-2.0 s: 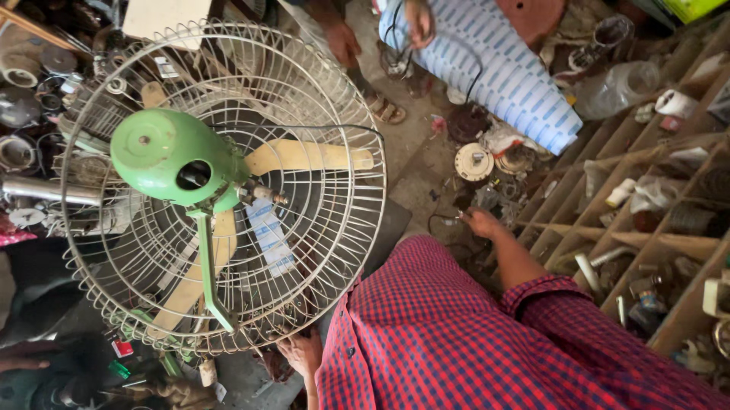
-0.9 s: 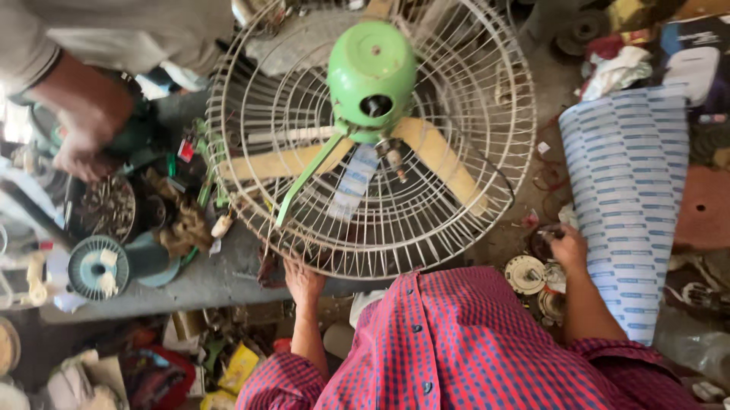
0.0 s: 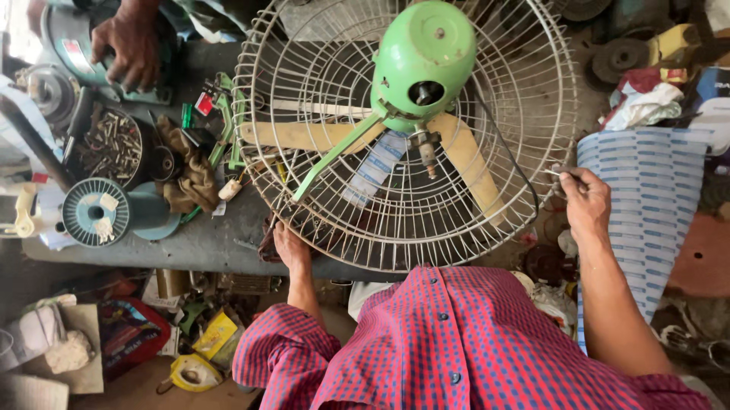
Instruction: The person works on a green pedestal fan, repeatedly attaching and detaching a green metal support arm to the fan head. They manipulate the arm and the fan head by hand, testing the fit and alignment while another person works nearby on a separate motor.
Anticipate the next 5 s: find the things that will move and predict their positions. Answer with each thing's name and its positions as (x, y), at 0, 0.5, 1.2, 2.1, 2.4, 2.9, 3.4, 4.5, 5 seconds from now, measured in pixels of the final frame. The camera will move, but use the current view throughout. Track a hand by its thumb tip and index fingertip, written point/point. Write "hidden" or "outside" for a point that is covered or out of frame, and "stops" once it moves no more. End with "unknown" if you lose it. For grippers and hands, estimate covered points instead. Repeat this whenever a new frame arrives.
green metal support arm: (332, 155) (332, 155) (332, 155) (374, 134) (379, 141) stops
small metal bolt: (553, 173) (473, 176) (383, 142) hidden hidden hidden hidden hidden hidden
left hand: (296, 227)/(293, 221) (285, 241)/(281, 235) (366, 145)/(336, 111) (396, 102)/(388, 70) (394, 108)/(387, 89) (399, 101)/(394, 79) (397, 100)/(393, 79) (401, 100)/(394, 78) (396, 104)/(392, 84)
right hand: (563, 177)/(560, 172) (480, 180)/(474, 173) (393, 144)/(388, 138) (396, 130)/(397, 124) (397, 132)/(396, 125) (397, 133)/(397, 124) (398, 133)/(395, 126) (397, 136)/(395, 129) (397, 136)/(393, 133)

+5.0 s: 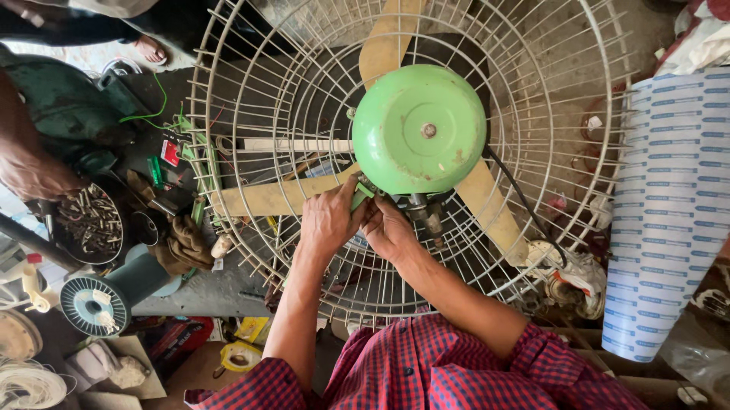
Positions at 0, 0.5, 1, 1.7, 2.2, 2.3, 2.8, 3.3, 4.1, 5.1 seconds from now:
green metal support arm: (359, 197) (338, 219) (335, 217) (329, 223) (328, 219) (328, 220) (328, 218) (331, 215) (329, 221) (328, 230)
green fan with wire cage: (415, 148) (415, 148) (415, 148) (415, 148) (415, 148) (415, 148) (415, 148) (415, 148) (392, 150) (396, 151)
left hand: (364, 201)/(357, 171) (347, 185)/(352, 173) (331, 167)/(344, 174) (329, 178)/(342, 177) (331, 176)/(348, 178) (333, 177)/(348, 176) (344, 196)/(344, 176) (343, 192)/(343, 173) (344, 194)/(345, 177) (344, 200)/(344, 180)
right hand: (377, 194)/(372, 189) (377, 211)/(374, 195) (363, 231)/(364, 197) (363, 199)/(353, 195) (364, 190)/(352, 181) (364, 193)/(355, 181) (376, 242)/(374, 230) (358, 229)/(360, 230) (354, 218)/(357, 214) (363, 225)/(365, 220)

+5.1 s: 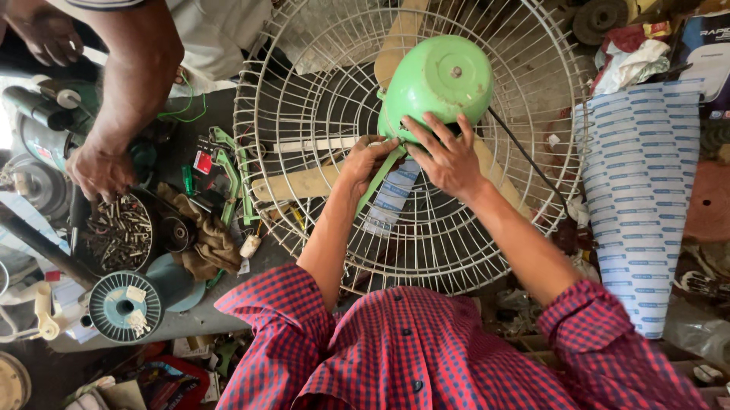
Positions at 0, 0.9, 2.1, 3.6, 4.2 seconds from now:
left hand: (394, 140)/(388, 138) (394, 144)/(386, 139) (399, 151)/(368, 128) (401, 144)/(382, 122) (399, 145)/(382, 123)
right hand: (415, 151)/(415, 150) (400, 187)/(398, 175) (404, 183)/(410, 153) (406, 176)/(414, 143) (404, 178)/(415, 141)

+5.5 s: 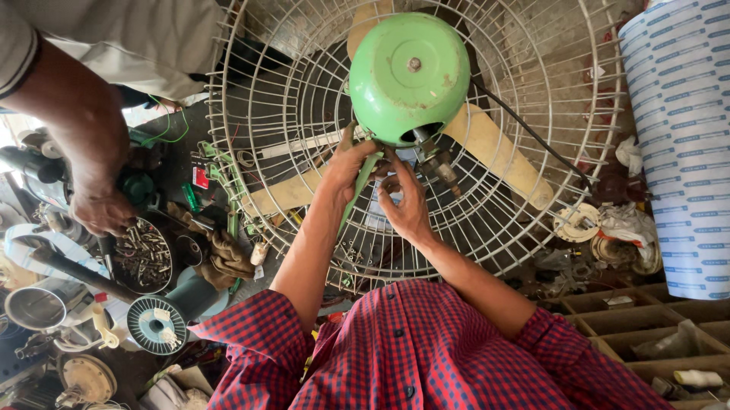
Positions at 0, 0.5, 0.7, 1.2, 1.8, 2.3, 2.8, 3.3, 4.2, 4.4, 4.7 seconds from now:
right hand: (379, 190)/(388, 147) (380, 186)/(388, 144) (381, 185)/(388, 145) (379, 188)/(388, 146) (380, 184)/(389, 146) (379, 187)/(387, 147) (393, 176)/(391, 168) (391, 158)/(387, 153) (384, 158)/(382, 154) stops

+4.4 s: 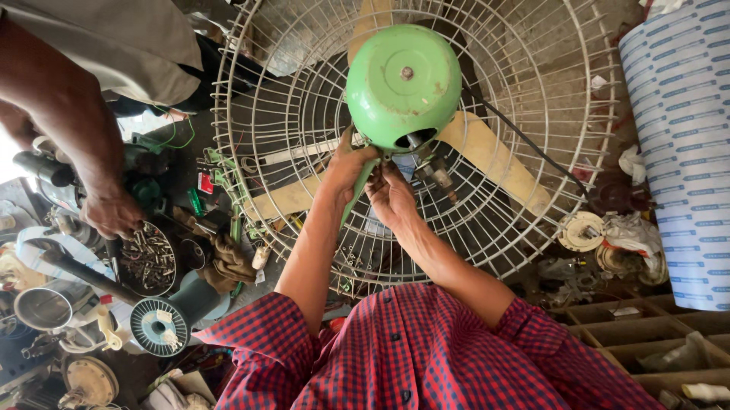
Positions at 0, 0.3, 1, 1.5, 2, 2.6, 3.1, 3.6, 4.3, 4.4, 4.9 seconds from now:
green metal support arm: (362, 182) (361, 183) hidden hidden hidden (370, 169) (371, 167) (371, 168) (372, 165) (373, 162) hidden
left hand: (376, 154)/(358, 121) (375, 155)/(355, 120) (379, 145)/(361, 118) (384, 152)/(360, 119) (381, 142)/(362, 118) (376, 148)/(355, 115) (376, 148)/(356, 113) (376, 149)/(354, 112) (375, 146)/(357, 110) (375, 145)/(357, 113) (380, 139)/(332, 115)
right hand: (385, 164)/(384, 160) (385, 164)/(381, 164) (382, 161)/(369, 155) (391, 160)/(377, 157) (380, 157)/(368, 150) (389, 159)/(380, 156) (388, 157)/(379, 153) (389, 156)/(378, 154) (387, 157)/(375, 154) (384, 156)/(372, 152) (383, 149)/(367, 142)

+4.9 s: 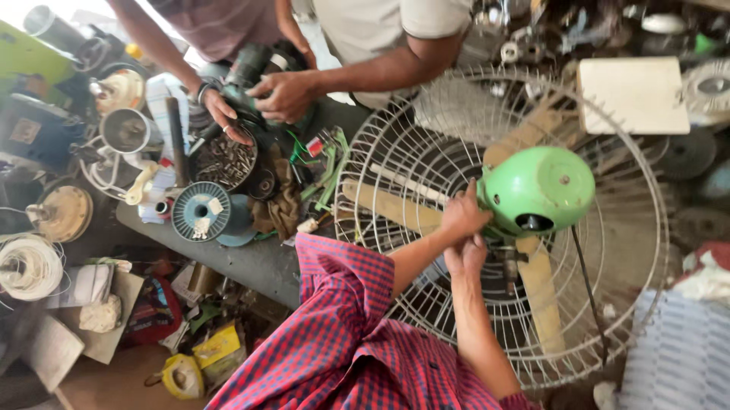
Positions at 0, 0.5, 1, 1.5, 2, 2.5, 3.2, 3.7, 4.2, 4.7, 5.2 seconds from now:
left hand: (489, 212)/(470, 174) (486, 240)/(496, 228) (478, 241)/(495, 229) (478, 252)/(495, 235) stops
right hand: (475, 223)/(466, 210) (476, 211)/(472, 200) (471, 211)/(485, 208) (488, 253)/(499, 244) (494, 241)/(497, 231) (490, 226)/(504, 224) (488, 230)/(499, 229) (502, 224)/(515, 233) (494, 214)/(502, 216) (484, 218)/(492, 220) (479, 219)/(486, 219)

